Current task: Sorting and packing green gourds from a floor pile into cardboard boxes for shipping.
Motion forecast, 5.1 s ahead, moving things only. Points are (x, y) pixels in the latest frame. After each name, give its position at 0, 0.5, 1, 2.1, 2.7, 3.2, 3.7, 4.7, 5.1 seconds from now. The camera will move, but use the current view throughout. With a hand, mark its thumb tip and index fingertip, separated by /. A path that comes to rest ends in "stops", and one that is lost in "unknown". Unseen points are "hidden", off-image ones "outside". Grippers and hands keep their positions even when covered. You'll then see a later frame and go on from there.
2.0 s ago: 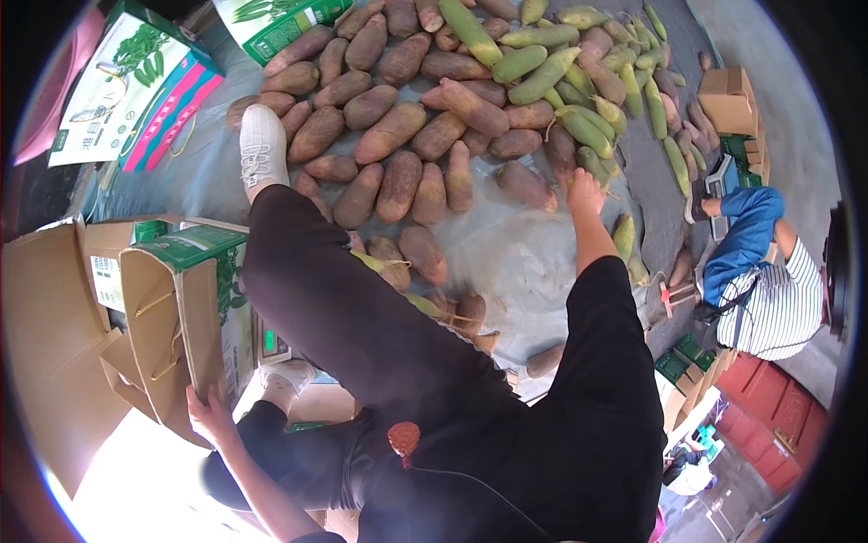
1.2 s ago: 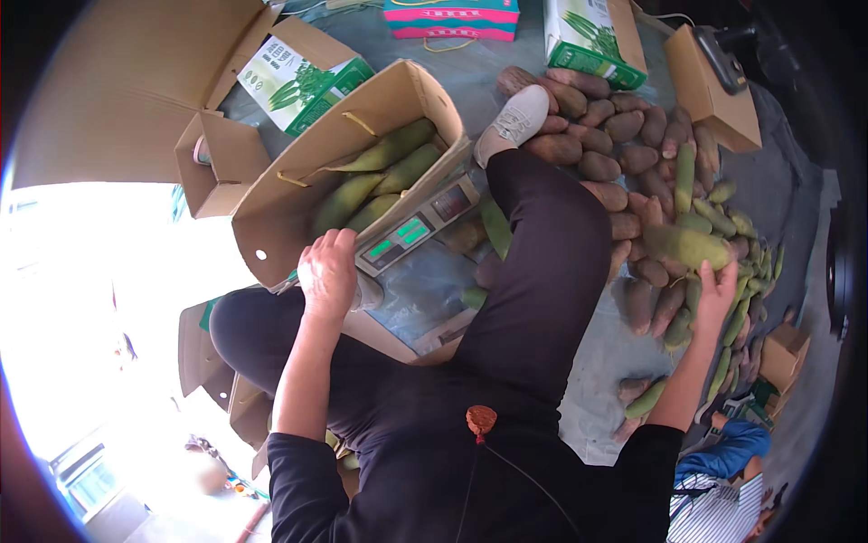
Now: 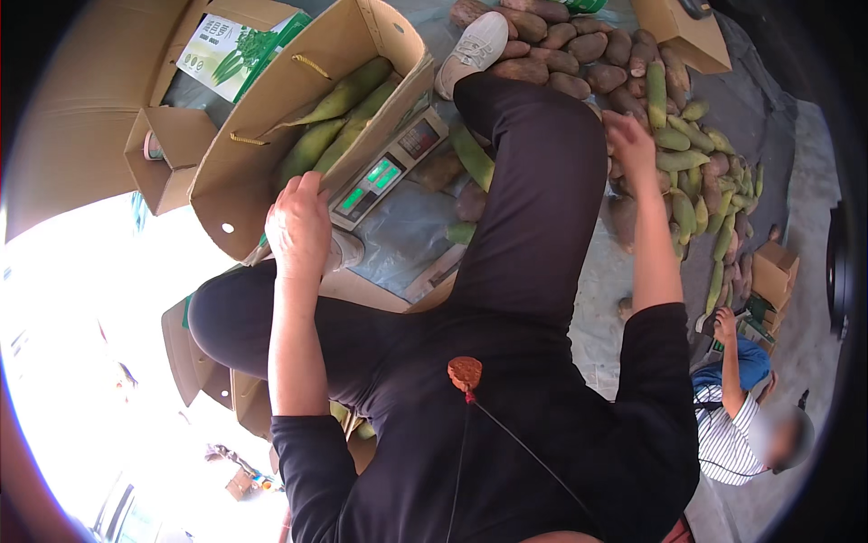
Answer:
long curved green gourd: (681, 160) (681, 160) (681, 160) (681, 160) (683, 159) (679, 173) (681, 190) outside (346, 116)
left hand: (322, 194)/(317, 184) (323, 192)/(316, 163) (315, 187)/(308, 158) (301, 203)/(285, 182) (294, 206)/(279, 188) (298, 198)/(288, 178) (310, 192)/(300, 169) (275, 222)/(264, 191) (264, 223)/(252, 201)
right hand: (610, 127)/(609, 119) (586, 198)/(584, 193) (587, 190)/(589, 184) (658, 170)/(659, 162) (659, 170)/(658, 161) (670, 178)/(679, 164) (706, 213)/(708, 214) (689, 50)/(662, 28) (425, 5)/outside

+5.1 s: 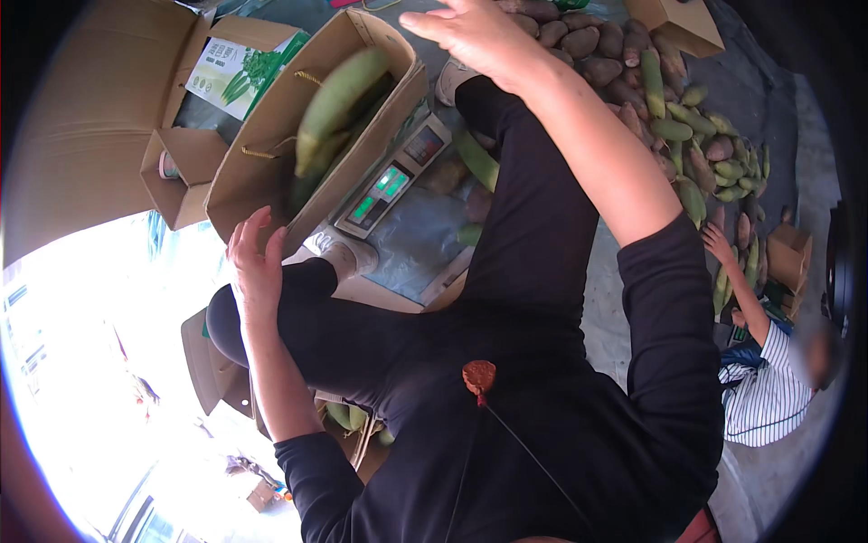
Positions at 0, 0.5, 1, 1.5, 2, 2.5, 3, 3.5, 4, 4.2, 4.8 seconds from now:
left hand: (278, 231)/(266, 211) (263, 230)/(253, 213) (259, 231)/(252, 211) (196, 348)/(184, 341) (278, 377)/(256, 372) (262, 359)/(255, 358) (270, 337)/(265, 332) (260, 372)/(262, 355) (220, 331)/(216, 315) (212, 309)/(206, 294) (212, 246)/(188, 219)
right hand: (409, 19)/(407, 5) (629, 105)/(624, 95) (571, 226)/(565, 225) (466, 222)/(461, 226) (488, 244)/(483, 250) (561, 235)/(554, 238) (543, 236)/(543, 236) (546, 242)/(548, 241) (595, 204)/(595, 197) (626, 164)/(625, 158) (441, 30)/(446, 13)

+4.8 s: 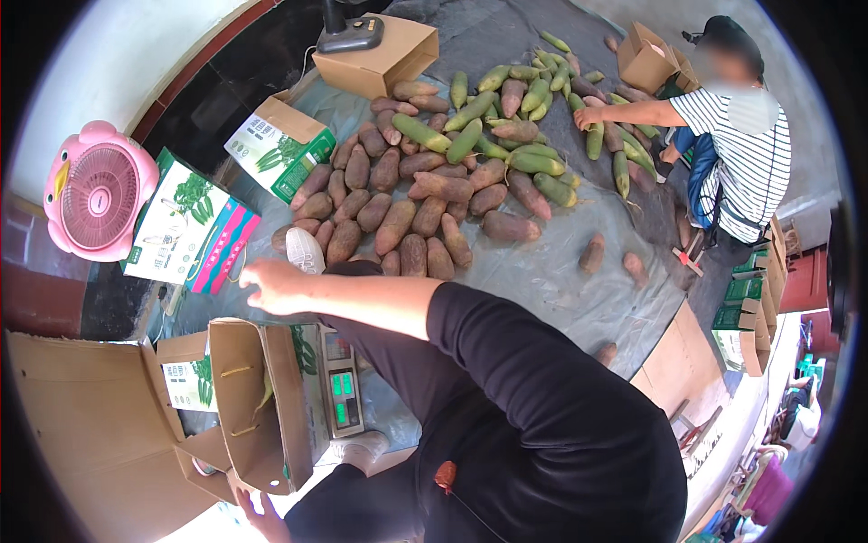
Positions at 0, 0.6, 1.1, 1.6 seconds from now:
left hand: (260, 495)/(235, 487) (280, 459)/(260, 449) (257, 477)/(229, 472) (257, 478)/(257, 480)
right hand: (252, 301)/(247, 286) (265, 340)/(256, 324) (267, 344)/(261, 331) (263, 345)/(254, 328)

